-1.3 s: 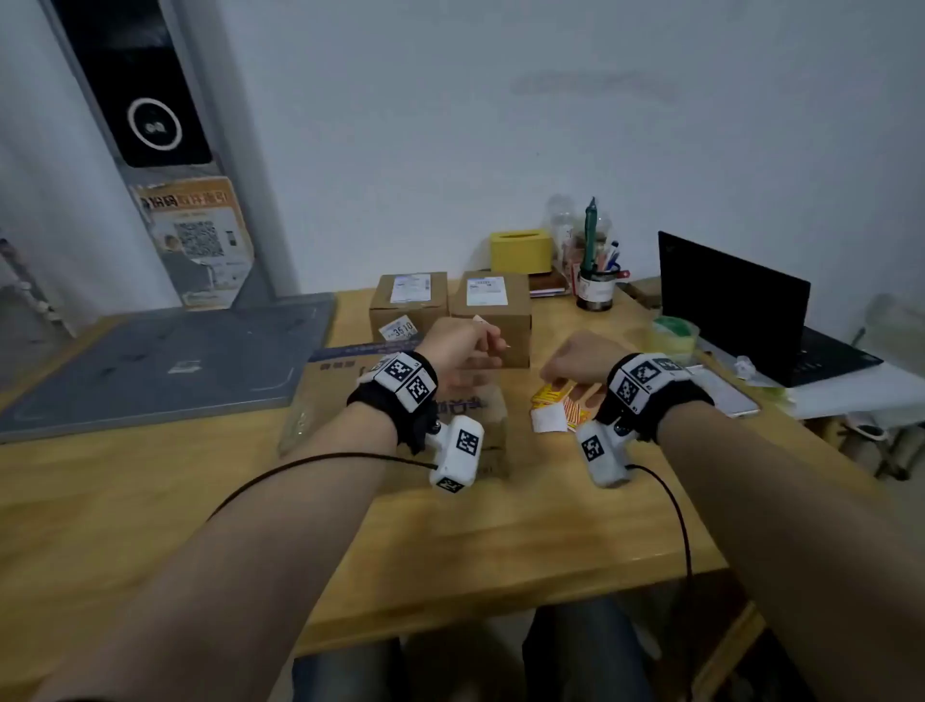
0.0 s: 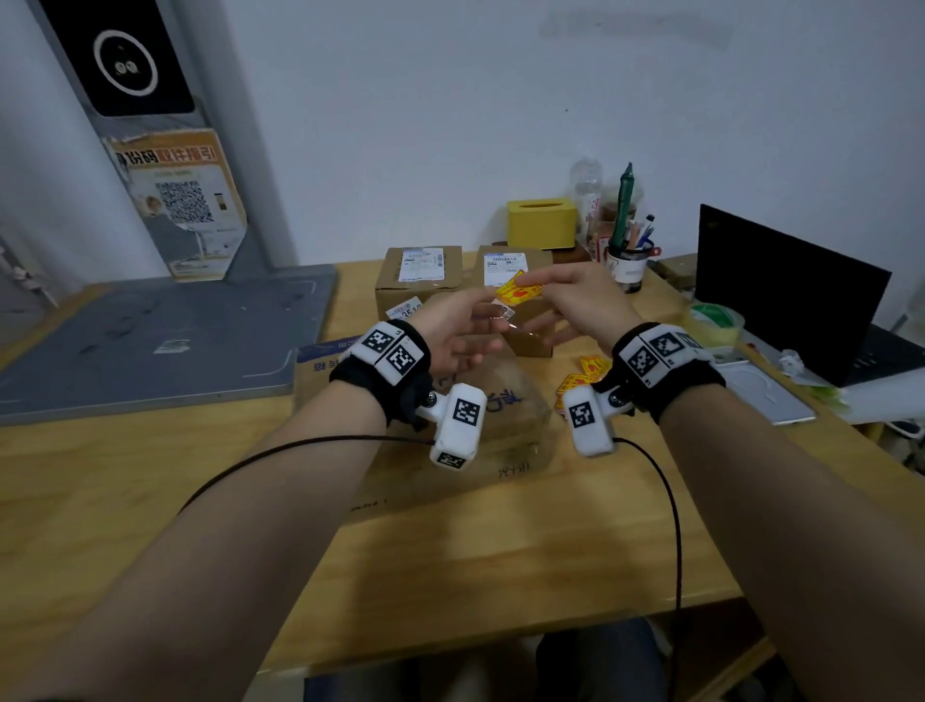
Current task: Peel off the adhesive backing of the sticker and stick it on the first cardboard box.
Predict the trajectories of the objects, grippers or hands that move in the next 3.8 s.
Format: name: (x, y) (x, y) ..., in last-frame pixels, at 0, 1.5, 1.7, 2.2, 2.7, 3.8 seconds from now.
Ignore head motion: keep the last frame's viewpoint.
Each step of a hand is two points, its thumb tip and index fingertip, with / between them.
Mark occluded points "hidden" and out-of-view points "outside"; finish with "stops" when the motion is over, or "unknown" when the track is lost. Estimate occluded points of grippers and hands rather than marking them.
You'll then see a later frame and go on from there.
yellow and red sticker: (516, 291) (479, 269) (482, 268) (483, 283) (485, 284) (482, 294)
left hand: (494, 290)/(505, 312) (460, 277)/(463, 278) (471, 277)/(461, 273) (485, 270)/(486, 276) (480, 282)/(485, 278) (475, 293)/(482, 285)
right hand: (545, 292)/(515, 286) (504, 272)/(498, 281) (498, 273)/(492, 282) (495, 275)/(484, 285) (487, 273)/(482, 284) (484, 287)/(477, 298)

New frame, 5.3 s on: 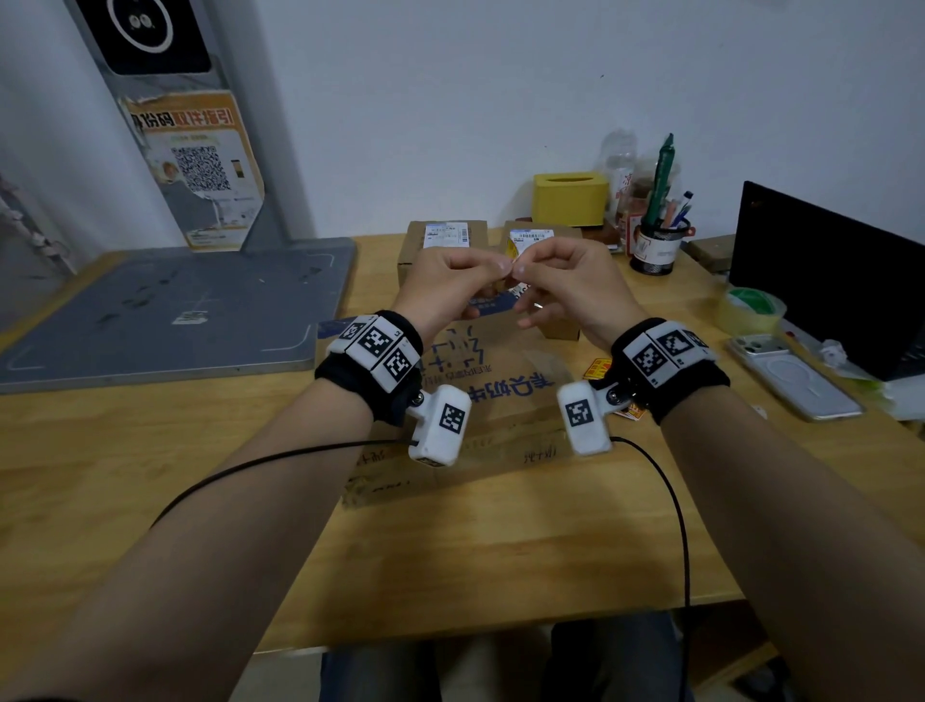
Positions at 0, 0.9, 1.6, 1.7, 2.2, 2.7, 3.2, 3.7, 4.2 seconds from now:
yellow and red sticker: (512, 262) (517, 276) (514, 281) stops
left hand: (506, 262)/(512, 265) (509, 270)/(514, 267) (510, 275)/(515, 273) (511, 275)/(517, 273) (515, 271)/(514, 277) (510, 272)/(512, 281) stops
right hand: (512, 273)/(516, 276) (517, 270)/(509, 282) (521, 278)/(520, 284) (524, 278)/(521, 285) (517, 280)/(514, 284) (518, 283)/(518, 288) (516, 282)/(515, 286) (517, 280)/(517, 286) (529, 281)/(528, 285)

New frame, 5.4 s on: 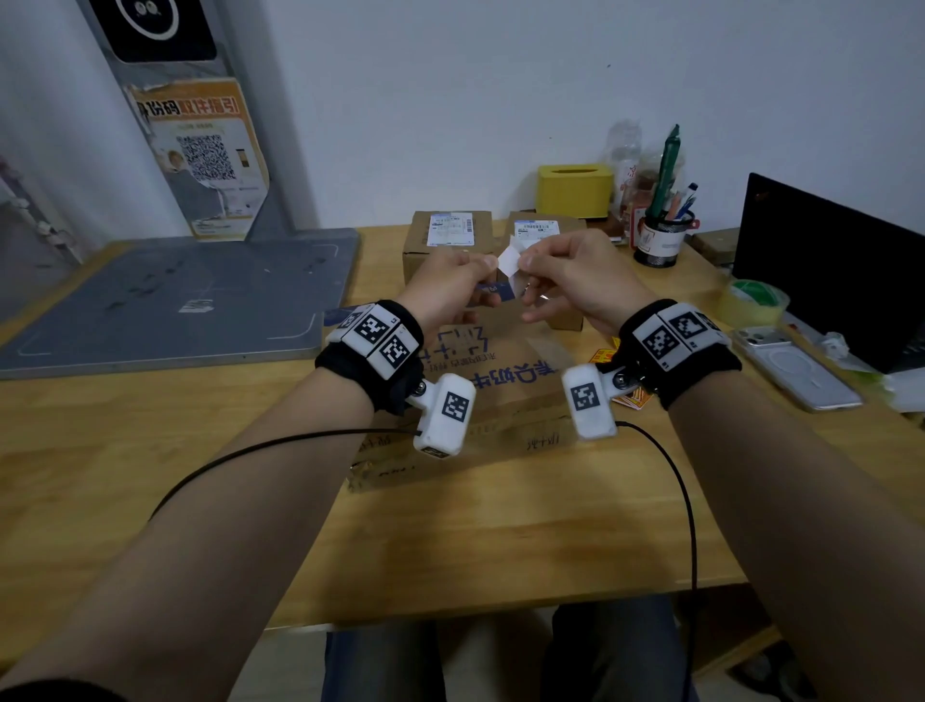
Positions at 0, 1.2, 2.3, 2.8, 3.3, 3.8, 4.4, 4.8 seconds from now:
yellow and red sticker: (509, 262) (510, 263) (514, 262) (520, 266) (519, 279) (513, 283) (505, 250) (497, 246)
left hand: (489, 257)/(498, 269) (499, 251)/(504, 261) (495, 254)/(499, 261) (504, 247)/(517, 255) (512, 240)/(519, 261) (511, 253)/(512, 263) (486, 243)/(492, 249) (477, 249)/(483, 250)
right hand: (520, 264)/(519, 277) (512, 259)/(514, 273) (528, 263)/(535, 269) (522, 246)/(525, 259) (518, 256)/(526, 269) (520, 256)/(524, 264) (538, 239)/(537, 250) (549, 233)/(549, 246)

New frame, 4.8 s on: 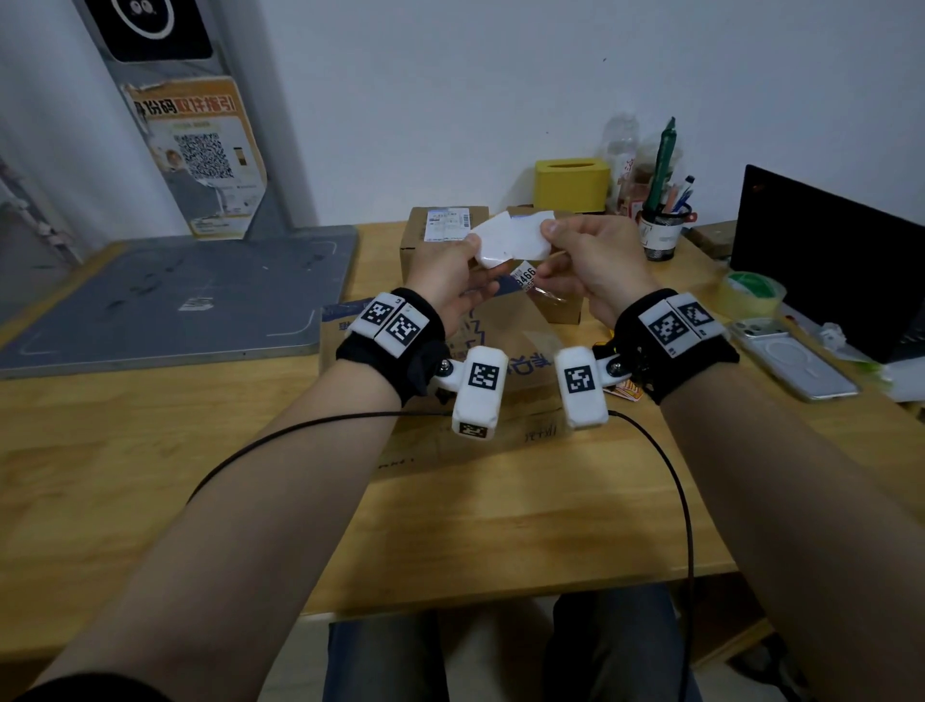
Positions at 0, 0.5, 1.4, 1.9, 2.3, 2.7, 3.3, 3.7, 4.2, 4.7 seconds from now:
yellow and red sticker: (493, 240) (437, 257) (469, 286) (474, 281) (469, 286) (497, 263) (493, 299) (498, 305) (493, 325) (495, 332)
white sticker backing paper: (530, 236) (601, 222) (575, 305) (561, 349) (561, 349) (561, 349) (561, 349) (561, 349) (561, 349) hidden
left hand: (473, 243)/(479, 244) (425, 273)/(429, 263) (456, 278)/(469, 266) (462, 285)/(473, 289) (467, 286)/(478, 296) (457, 249)/(473, 277) (486, 288)/(486, 295) (491, 302)/(495, 297) (465, 310)/(467, 309) (473, 307)/(468, 312)
right hand: (544, 226)/(544, 240) (607, 215)/(600, 222) (533, 318)/(547, 325) (495, 275)/(500, 274) (483, 290)/(497, 281) (509, 258)/(514, 271) (498, 290)/(527, 312) (503, 290)/(522, 300) (508, 317)/(526, 325) (509, 327)/(528, 337)

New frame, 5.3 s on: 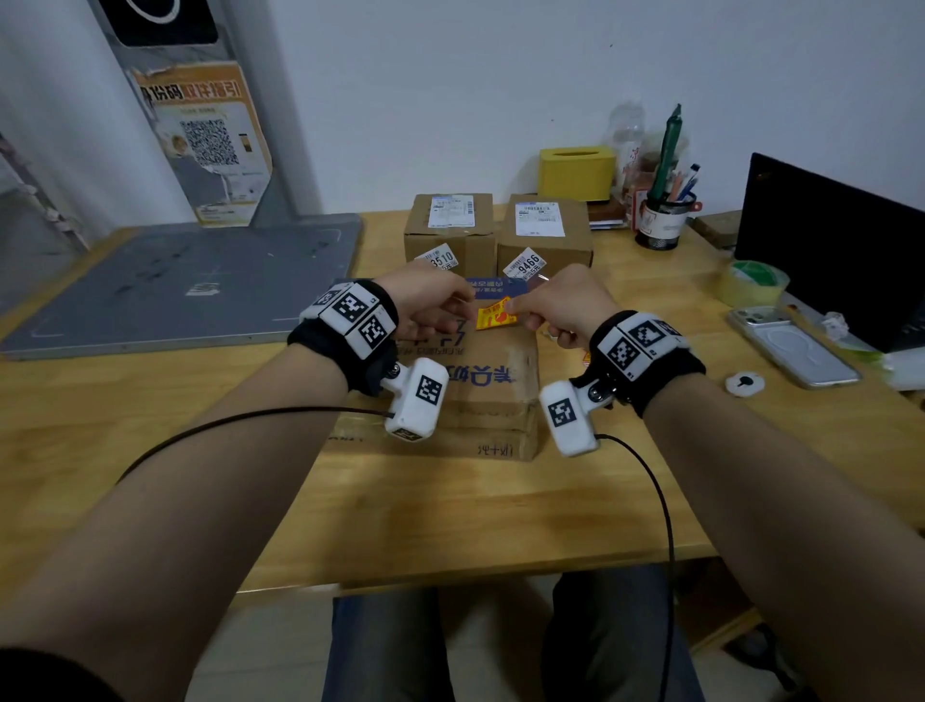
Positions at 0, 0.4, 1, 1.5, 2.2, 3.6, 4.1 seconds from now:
left hand: (473, 290)/(474, 300) (478, 294)/(477, 302) (473, 283)/(472, 296) (470, 274)/(469, 300) (465, 259)/(469, 301) (496, 309)/(478, 324) (486, 330)/(471, 333)
right hand: (509, 307)/(523, 319) (509, 317)/(524, 326) (486, 321)/(512, 282) (474, 307)/(507, 290) (475, 323)/(517, 278) (497, 326)/(514, 281) (508, 319)/(515, 278)

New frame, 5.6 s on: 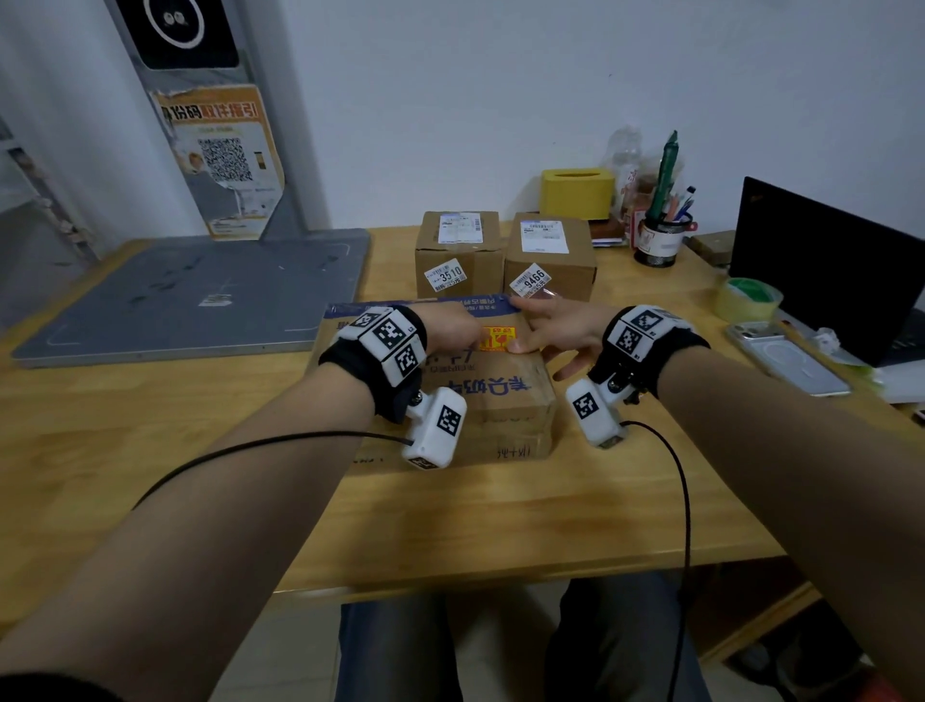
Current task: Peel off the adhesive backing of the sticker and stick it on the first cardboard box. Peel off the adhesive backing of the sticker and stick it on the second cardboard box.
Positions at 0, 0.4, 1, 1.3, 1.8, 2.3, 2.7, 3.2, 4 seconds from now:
large flat cardboard box with blue print: (438, 379) (436, 380) (414, 380) (361, 394) (246, 423) stops
small cardboard box labeled 3510: (460, 253) (460, 253) (460, 253) (460, 253) (460, 253) (461, 258) (469, 305) (488, 349) (523, 323)
left hand: (482, 332)/(474, 344) (498, 361)/(481, 365) (460, 325)/(465, 329) (450, 297)/(453, 297) (430, 248)/(431, 250) (440, 237)/(447, 242) (454, 263)/(449, 289) (461, 287)/(453, 300) (559, 262)/(560, 256)
right hand: (508, 354)/(515, 300) (524, 352)/(508, 313) (506, 362)/(494, 335) (453, 369)/(446, 341) (487, 299)/(476, 293) (492, 261)/(507, 237) (510, 266)/(509, 276) (559, 300)/(564, 315) (604, 356)/(636, 352)

